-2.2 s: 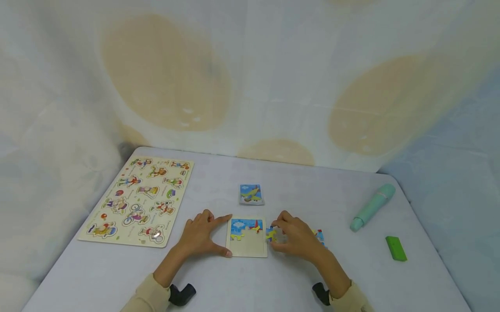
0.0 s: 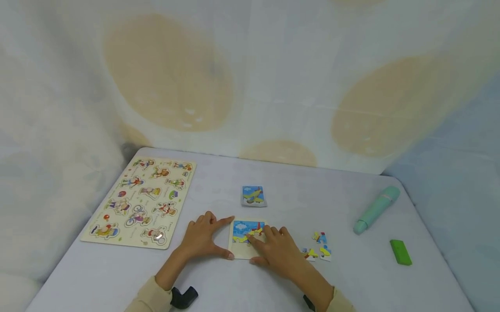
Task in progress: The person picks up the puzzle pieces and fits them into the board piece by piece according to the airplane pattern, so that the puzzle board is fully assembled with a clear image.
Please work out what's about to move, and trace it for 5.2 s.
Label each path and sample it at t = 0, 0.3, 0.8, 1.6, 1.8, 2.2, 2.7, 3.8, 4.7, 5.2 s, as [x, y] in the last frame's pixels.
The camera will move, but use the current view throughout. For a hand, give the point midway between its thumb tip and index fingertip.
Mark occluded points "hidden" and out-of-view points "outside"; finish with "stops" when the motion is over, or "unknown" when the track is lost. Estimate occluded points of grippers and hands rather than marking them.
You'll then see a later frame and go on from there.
blue jigsaw piece with red and yellow detail: [321, 238] [321, 238] [321, 238] [322, 238] [322, 238] [322, 239] [323, 238] [311, 237] [283, 236] [269, 238]
right hand: [249, 249] [249, 248] [249, 248] [303, 237] [315, 237] [321, 239] [321, 239] [309, 236] [280, 236] [266, 238]

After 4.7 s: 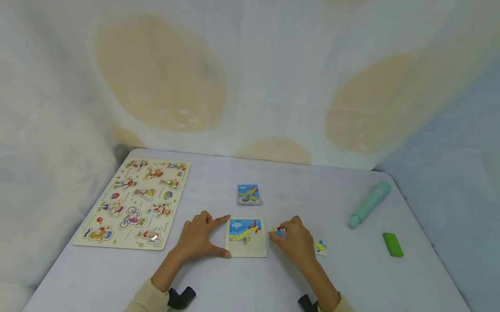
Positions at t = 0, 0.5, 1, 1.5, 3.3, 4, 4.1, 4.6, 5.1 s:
blue jigsaw piece with red and yellow detail: [279, 233] [265, 235] [257, 235] stops
right hand: [276, 233] [262, 235] [256, 236] [252, 249] [286, 246] [288, 246] [288, 246] [289, 248] [284, 247]

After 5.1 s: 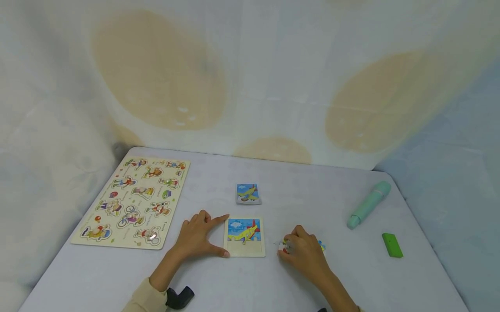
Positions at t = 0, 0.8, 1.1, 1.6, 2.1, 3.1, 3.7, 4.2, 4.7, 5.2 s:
white jigsaw piece with red airplane nose: [285, 248] [249, 246] [240, 246] [234, 245] stops
right hand: [283, 247] [246, 243] [237, 245] [233, 245] [233, 258] [258, 254] [294, 249] [304, 253] stops

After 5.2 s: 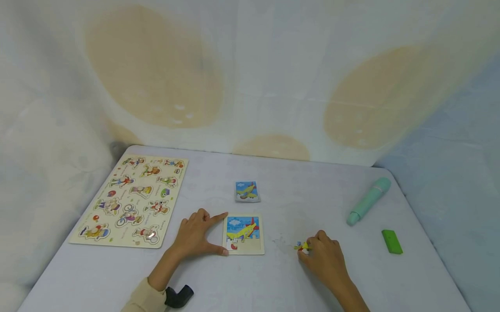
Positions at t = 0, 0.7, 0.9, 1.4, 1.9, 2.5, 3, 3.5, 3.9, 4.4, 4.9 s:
jigsaw piece with yellow wing root and red patch: [303, 247] [289, 244] [283, 244] [266, 243] [249, 243] [244, 242] stops
right hand: [304, 249] [290, 246] [284, 245] [267, 244] [251, 246] [247, 246] [241, 257] [241, 254] [274, 242] [313, 244] [320, 245]

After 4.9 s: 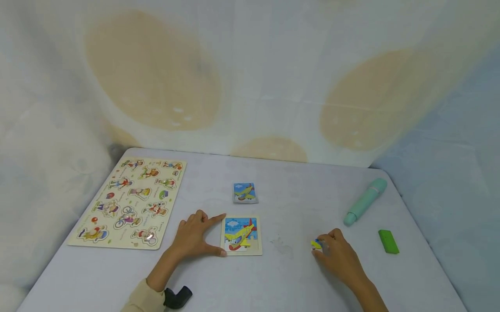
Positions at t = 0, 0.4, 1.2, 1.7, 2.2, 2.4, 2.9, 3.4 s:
jigsaw piece with yellow wingtip and blue tab: [317, 246] [316, 245] [314, 246] [296, 246] [278, 246] [272, 246] [256, 245] hidden
right hand: [317, 246] [316, 246] [314, 245] [296, 245] [279, 246] [273, 246] [259, 244] unknown

